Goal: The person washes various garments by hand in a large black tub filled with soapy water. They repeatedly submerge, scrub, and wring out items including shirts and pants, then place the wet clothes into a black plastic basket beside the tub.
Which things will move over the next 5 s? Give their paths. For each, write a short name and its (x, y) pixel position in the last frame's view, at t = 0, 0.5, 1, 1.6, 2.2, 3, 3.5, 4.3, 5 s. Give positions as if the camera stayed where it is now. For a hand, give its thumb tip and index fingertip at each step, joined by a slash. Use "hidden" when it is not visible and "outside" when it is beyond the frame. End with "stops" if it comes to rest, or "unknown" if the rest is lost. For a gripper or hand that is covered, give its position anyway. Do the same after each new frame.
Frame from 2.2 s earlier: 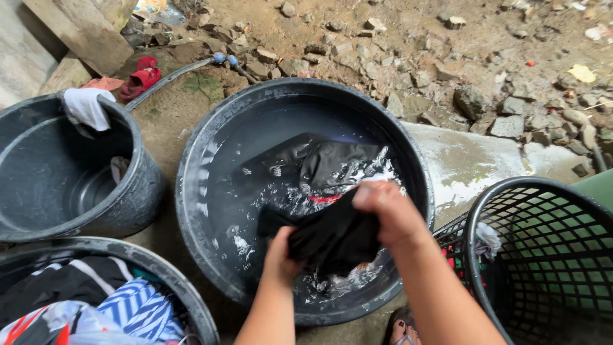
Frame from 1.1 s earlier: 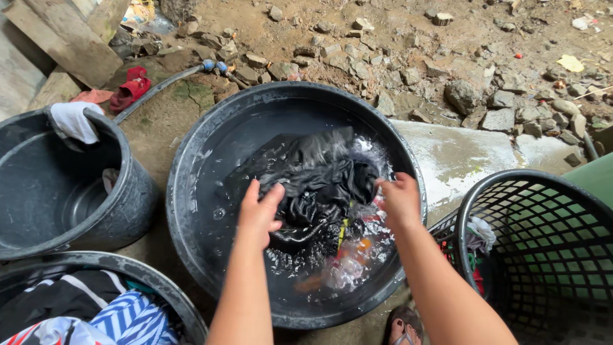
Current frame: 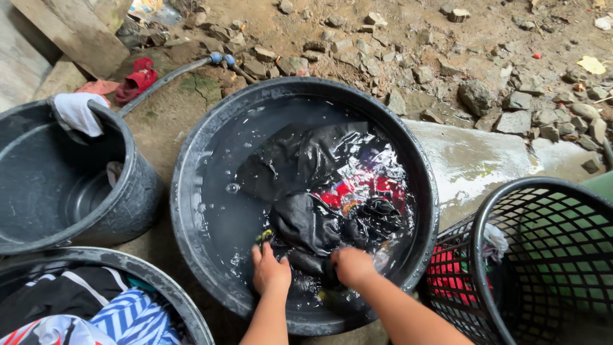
black shirt with yellow print: (311, 235) (330, 220) (300, 219) (308, 247) (356, 205) (319, 224) (318, 241) (336, 210) (350, 193)
left hand: (284, 258)/(266, 242) (291, 233)/(285, 233) (290, 220)/(266, 202) (302, 302)/(293, 284) (282, 206)/(281, 192) (322, 252)/(306, 226) (315, 294)/(301, 267) (313, 178)/(320, 177) (289, 187)/(305, 178)
right hand: (339, 266)/(332, 260) (387, 161)/(384, 162) (339, 226)/(346, 206) (334, 282)/(338, 280) (512, 93)/(511, 101) (342, 253)/(338, 245) (347, 223)/(346, 224) (387, 225)/(397, 190) (398, 189)/(378, 188)

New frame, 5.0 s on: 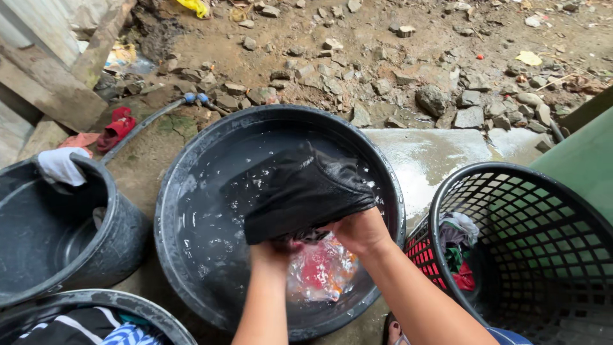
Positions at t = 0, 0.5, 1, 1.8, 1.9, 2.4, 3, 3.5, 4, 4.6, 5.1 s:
black shirt with yellow print: (306, 199) (292, 200) (315, 205) (315, 219) (316, 221) (315, 227) (472, 190) (460, 240) (457, 252) stops
red patterned garment: (318, 264) (318, 264) (318, 264) (318, 264) (318, 264) (318, 264) (318, 264) (318, 264) (340, 218) (318, 230) (294, 246)
left hand: (253, 203)/(268, 192) (251, 197)/(266, 189) (290, 204)/(306, 198) (281, 216)/(300, 212) (288, 215)/(296, 209) (296, 216)/(297, 204) (438, 156)/(449, 162) (475, 199)/(449, 179) (306, 221)/(308, 220) (281, 255)/(283, 255) (269, 238)/(295, 243)
right hand: (344, 189)/(327, 191) (344, 209)/(337, 192) (365, 190)/(334, 190) (343, 185)/(329, 191) (343, 191)/(326, 202) (337, 200)/(322, 209) (547, 179)/(515, 164) (514, 214)/(521, 227) (347, 212)/(353, 202) (314, 264)/(316, 255) (293, 226)/(298, 231)

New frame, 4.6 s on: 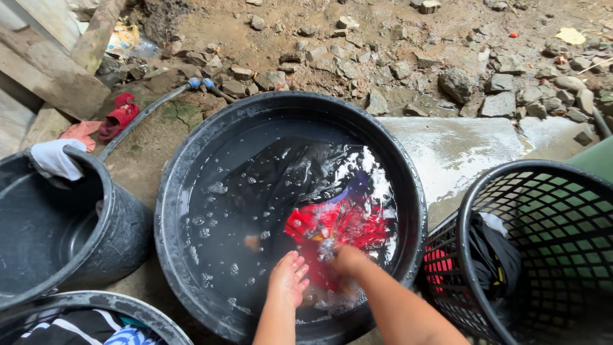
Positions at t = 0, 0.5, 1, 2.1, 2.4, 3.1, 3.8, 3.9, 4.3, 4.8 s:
red patterned garment: (333, 230) (316, 252) (353, 231) (258, 236) (259, 246) (290, 264) (316, 200) (325, 204) (337, 212) (331, 224)
left hand: (293, 254)/(295, 252) (280, 237)/(308, 242) (370, 238)/(364, 221) (295, 284)/(285, 276) (280, 268)/(268, 259) (316, 304)/(278, 253) (293, 196)/(300, 187) (306, 199)/(314, 190) (291, 240)/(321, 226) (323, 221)/(319, 210)
right hand: (328, 263)/(330, 252) (309, 232)/(314, 237) (355, 205)/(348, 210) (320, 278)/(329, 270) (318, 253)/(317, 239) (320, 248)/(318, 244) (354, 207)/(319, 212) (369, 203)/(328, 203) (343, 218)/(336, 197) (341, 204)/(334, 209)

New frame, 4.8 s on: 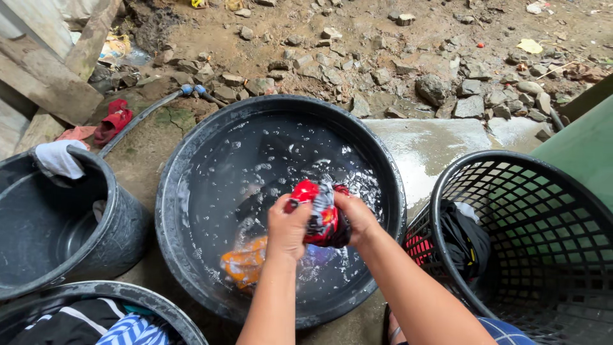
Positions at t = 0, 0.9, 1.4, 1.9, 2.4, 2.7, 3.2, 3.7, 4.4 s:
red patterned garment: (319, 213) (337, 209) (480, 183) (462, 234) stops
orange floral garment: (245, 264) (245, 264) (245, 264) (245, 264) (245, 264) (245, 260) (258, 267) (288, 224) (308, 216)
left hand: (310, 204)/(306, 195) (335, 189)/(334, 185) (464, 162)/(458, 167) (340, 184)/(337, 187) (269, 258)/(270, 261) (243, 268)/(241, 270) (241, 261)/(254, 262) (284, 220)/(293, 213) (299, 228)/(291, 226)
right hand: (326, 190)/(320, 196) (348, 190)/(340, 193) (539, 158)/(543, 160) (374, 189)/(376, 182) (294, 257)/(290, 236) (260, 299)/(248, 276) (268, 270)/(268, 275) (316, 173)/(315, 180) (324, 197)/(323, 196)

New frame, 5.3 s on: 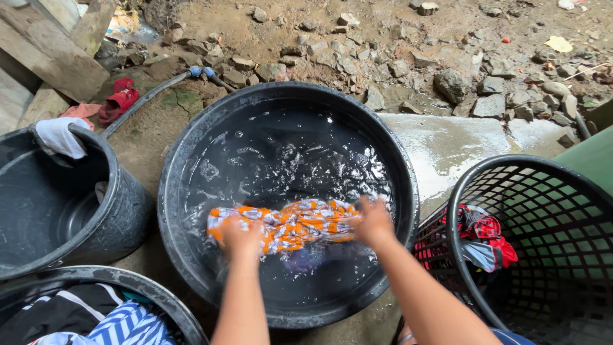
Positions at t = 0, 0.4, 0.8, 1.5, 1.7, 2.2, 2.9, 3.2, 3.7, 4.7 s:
orange floral garment: (287, 225) (282, 242) (302, 234) (289, 226) (299, 232) (295, 237) (333, 190) (328, 194) (319, 216) (355, 217)
left hand: (260, 219)/(238, 211) (299, 279)/(293, 269) (266, 205)/(261, 196) (274, 270)/(259, 258) (266, 258)/(248, 250) (299, 293)/(289, 273) (302, 210)/(286, 197) (310, 185)/(316, 170) (280, 216)/(319, 201) (375, 218)/(363, 217)
right hand: (348, 221)/(363, 197) (343, 280)/(337, 268) (340, 204)/(340, 201) (337, 252)/(343, 246) (381, 207)/(382, 202) (322, 283)/(324, 259) (388, 161)/(380, 164) (368, 187)/(333, 187) (326, 227)/(323, 197) (354, 195)/(343, 200)

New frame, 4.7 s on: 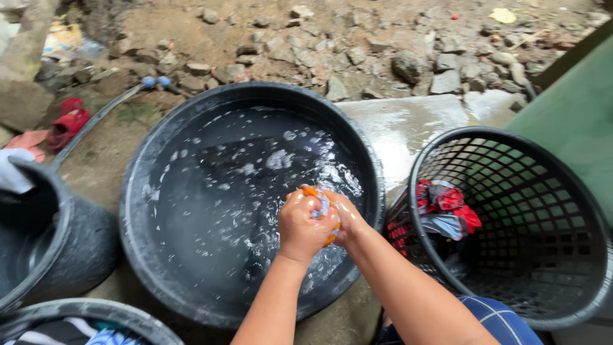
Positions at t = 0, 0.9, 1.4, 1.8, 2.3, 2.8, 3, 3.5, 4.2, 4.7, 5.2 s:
orange floral garment: (320, 211) (436, 210) stops
plain black garment: (263, 172) (263, 172) (263, 172) (285, 187) (251, 216) (262, 216) (231, 210) (228, 210) (219, 245) (253, 211) (244, 229)
left hand: (332, 210)/(321, 210) (390, 168)/(381, 163) (268, 234)/(269, 237) (283, 267)/(271, 257) (301, 256)/(272, 217) (354, 218)/(338, 207) (316, 212)/(299, 212) (234, 220)/(205, 233) (232, 253)/(267, 242) (333, 205)/(310, 199) (241, 241)/(225, 236)
right hand: (315, 190)/(304, 196) (450, 154)/(470, 150) (297, 228)/(293, 199) (298, 257)/(301, 244) (268, 215)/(278, 223) (305, 208)/(300, 211) (301, 216)/(294, 216) (270, 216)/(281, 182) (261, 239)/(262, 239) (313, 179)/(301, 181) (279, 234)/(295, 225)

